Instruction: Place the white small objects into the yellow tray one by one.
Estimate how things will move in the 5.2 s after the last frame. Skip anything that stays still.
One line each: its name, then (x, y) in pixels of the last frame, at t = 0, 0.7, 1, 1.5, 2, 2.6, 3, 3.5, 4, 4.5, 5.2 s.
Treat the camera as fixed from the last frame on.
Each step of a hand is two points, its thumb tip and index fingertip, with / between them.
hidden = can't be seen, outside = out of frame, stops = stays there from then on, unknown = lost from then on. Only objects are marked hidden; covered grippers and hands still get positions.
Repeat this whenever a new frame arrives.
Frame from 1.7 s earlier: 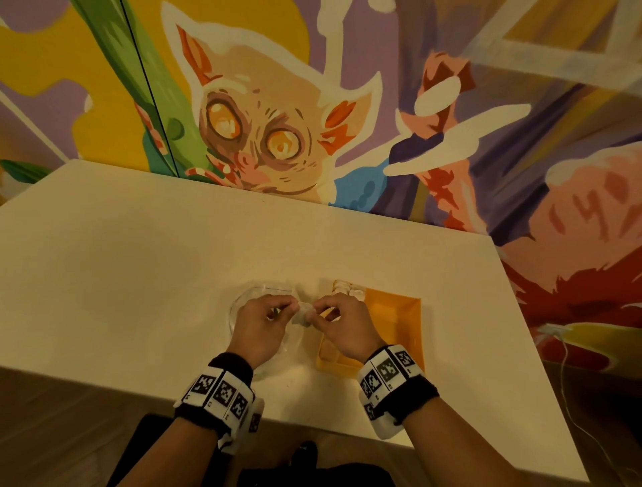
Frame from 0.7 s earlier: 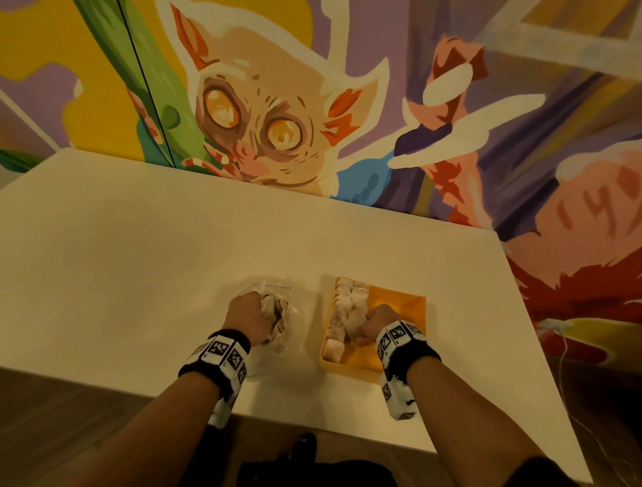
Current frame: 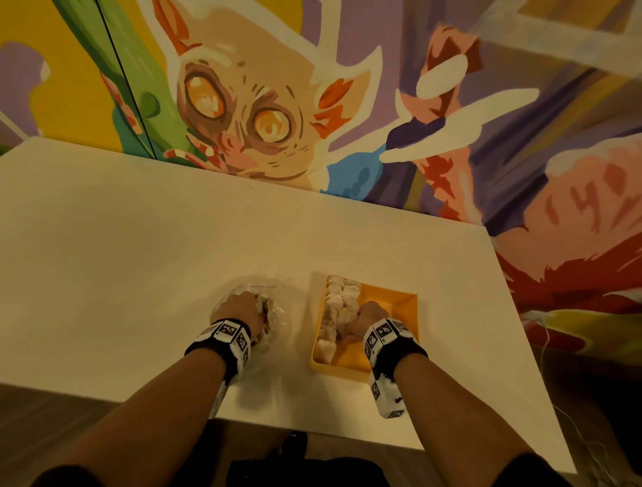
small white tea bag: hidden (246, 309) (261, 315) (261, 313) (280, 293) (293, 299) (301, 307) (350, 327) stops
small white tea bag: hidden hidden hidden hidden (255, 306) (260, 291) (269, 296) (294, 324) hidden hidden hidden
left hand: (264, 308)/(254, 309) (248, 296)/(251, 305) (257, 304)/(261, 308) (255, 297)/(274, 301) (250, 275)/(266, 287) (285, 285)/(286, 292) (292, 292)/(294, 297) (304, 326)/(310, 331) (317, 343)/(307, 349) (309, 346)/(305, 350) (313, 343)/(308, 342)
right hand: (336, 333)/(353, 325) (347, 304)/(359, 295) (275, 304)/(281, 305) (265, 311)/(265, 310) (288, 277)/(285, 277) (300, 284)/(297, 281) (302, 306)/(310, 314) (361, 340)/(359, 337) (346, 338)/(357, 334) (344, 332)/(360, 314) (340, 339)/(359, 317)

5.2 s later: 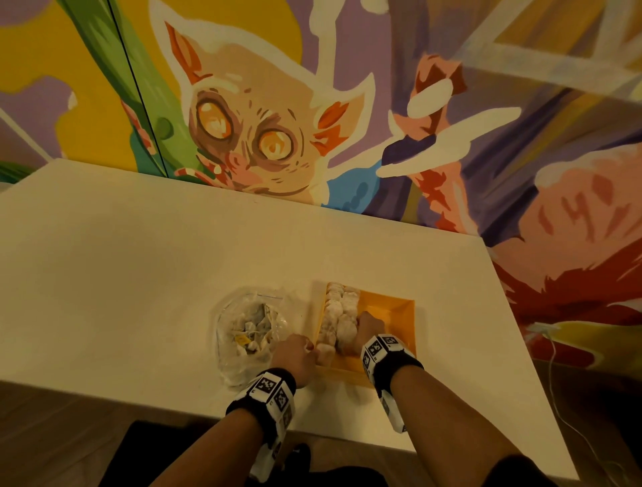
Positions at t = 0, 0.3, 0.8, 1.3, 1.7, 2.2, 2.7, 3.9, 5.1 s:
small white tea bag: hidden hidden (303, 345) (292, 340) (299, 333) (291, 334) (294, 336) (309, 319) (347, 328)
small white tea bag: hidden hidden hidden hidden hidden hidden hidden (283, 323) (299, 338)
left hand: (313, 346)/(309, 346) (312, 347)/(306, 342) (321, 347)/(312, 338) (313, 346)/(310, 326) (302, 337)/(307, 333) (297, 337)/(300, 321) (297, 353)/(301, 322) (304, 315)/(302, 318) (316, 333)/(313, 333)
right hand: (340, 343)/(358, 322) (341, 331)/(347, 327) (345, 330)/(358, 312) (303, 338)/(304, 338) (316, 326)/(317, 326) (307, 327)/(307, 328) (305, 326)/(298, 328) (308, 318)/(312, 314) (351, 332)/(353, 334)

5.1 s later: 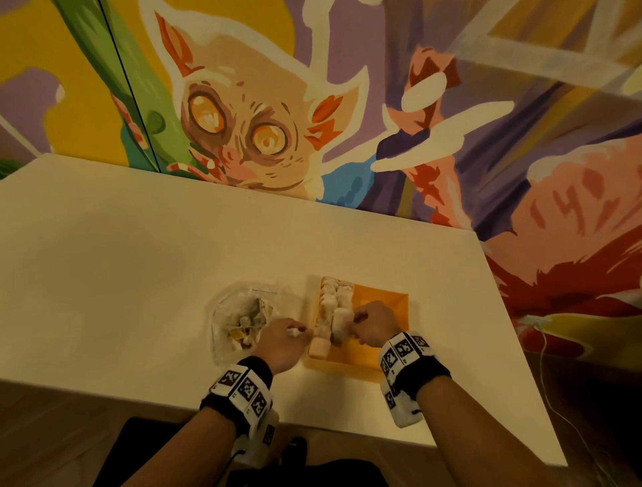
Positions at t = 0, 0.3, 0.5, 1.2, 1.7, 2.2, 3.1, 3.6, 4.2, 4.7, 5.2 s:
small white tea bag: (342, 321) (341, 335) (341, 333) (340, 326) (340, 324) (341, 331) hidden hidden hidden hidden hidden
small white tea bag: (294, 332) (304, 346) (304, 345) hidden hidden (302, 338) (314, 311) (337, 329) (339, 331) (340, 335) (342, 338)
left hand: (311, 327)/(309, 327) (312, 340)/(303, 336) (313, 342)/(305, 342) (307, 347)/(306, 358) (308, 346)/(303, 345) (318, 343)/(308, 329) (306, 314)/(312, 314) (312, 333)/(305, 321) (311, 342)/(311, 338) (311, 342)/(310, 343) (313, 342)/(306, 335)
right hand: (346, 326)/(348, 328) (339, 349)/(347, 341) (339, 344)/(347, 334) (339, 333)/(354, 317) (336, 333)/(351, 317) (344, 321)/(352, 312) (313, 309)/(315, 306) (344, 334)/(347, 328) (341, 345)/(354, 336) (344, 341)/(342, 325) (346, 336)/(349, 330)

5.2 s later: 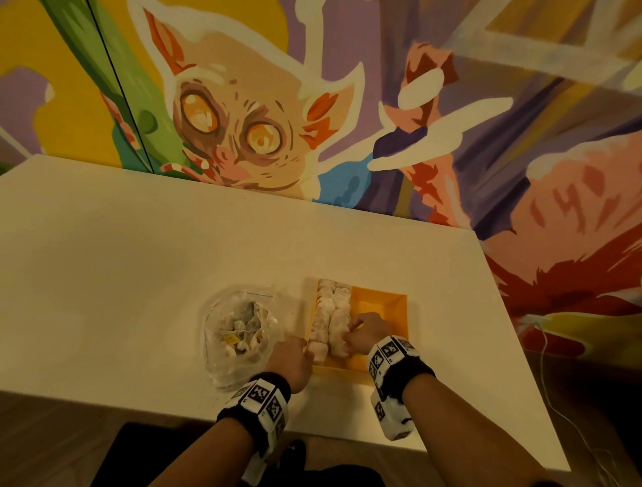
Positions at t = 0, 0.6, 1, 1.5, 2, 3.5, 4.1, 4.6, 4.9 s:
left hand: (308, 346)/(302, 339) (308, 347)/(303, 334) (308, 351)/(306, 341) (307, 354)/(306, 344) (307, 350)/(303, 345) (238, 332)/(234, 335) (264, 348)/(253, 339) (247, 323)/(244, 318) (225, 318)/(217, 335)
right hand: (342, 340)/(345, 333) (335, 356)/(347, 348) (343, 339)/(349, 339) (339, 343)/(346, 339) (330, 341)/(341, 339) (261, 378)/(254, 364) (263, 374)/(257, 362) (259, 373)/(254, 360) (258, 344)/(259, 340)

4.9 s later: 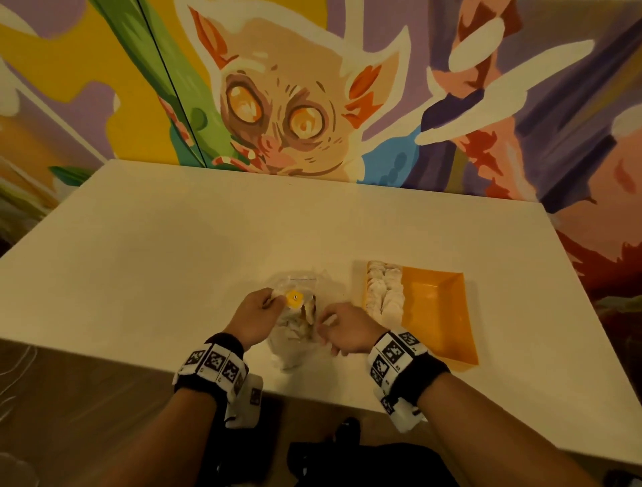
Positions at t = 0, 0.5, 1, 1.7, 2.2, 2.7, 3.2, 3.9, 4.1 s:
small white tea bag: hidden (299, 306) (297, 310) (308, 285) (318, 282) (329, 289) (382, 291) (393, 325) (390, 325)
small white tea bag: hidden hidden hidden (289, 295) (281, 292) (302, 282) (317, 286) (353, 326) (354, 327)
left hand: (281, 298)/(275, 314) (282, 296)/(292, 301) (287, 281)/(310, 296) (314, 282)/(318, 292) (309, 295)/(306, 281) (326, 275)/(328, 276) (341, 280)/(340, 287) (367, 323)/(355, 322) (366, 325)/(354, 325)
right hand: (314, 322)/(314, 319) (282, 317)/(283, 302) (298, 299)/(293, 297) (310, 283)/(308, 285) (328, 272)/(326, 271) (327, 290)/(338, 304) (381, 294)/(387, 300) (397, 333)/(401, 321) (395, 336)/(402, 318)

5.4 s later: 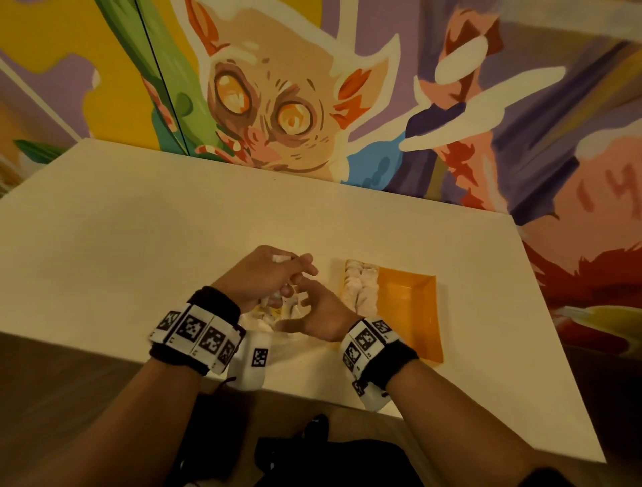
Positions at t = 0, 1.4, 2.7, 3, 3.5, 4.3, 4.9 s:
small white tea bag: (282, 259) (317, 289) (314, 280) (326, 278) (336, 285) (365, 321) (363, 323)
left hand: (312, 254)/(315, 274) (303, 281)/(303, 285) (308, 263)/(307, 267) (319, 271)/(324, 275) (323, 268)/(321, 273) (343, 319)/(330, 320) (340, 322)/(329, 321)
right hand: (279, 318)/(283, 283) (323, 282)/(319, 287) (319, 281)/(324, 280) (313, 277)/(313, 272) (336, 286)/(335, 286) (367, 330)/(369, 319) (370, 337)/(369, 327)

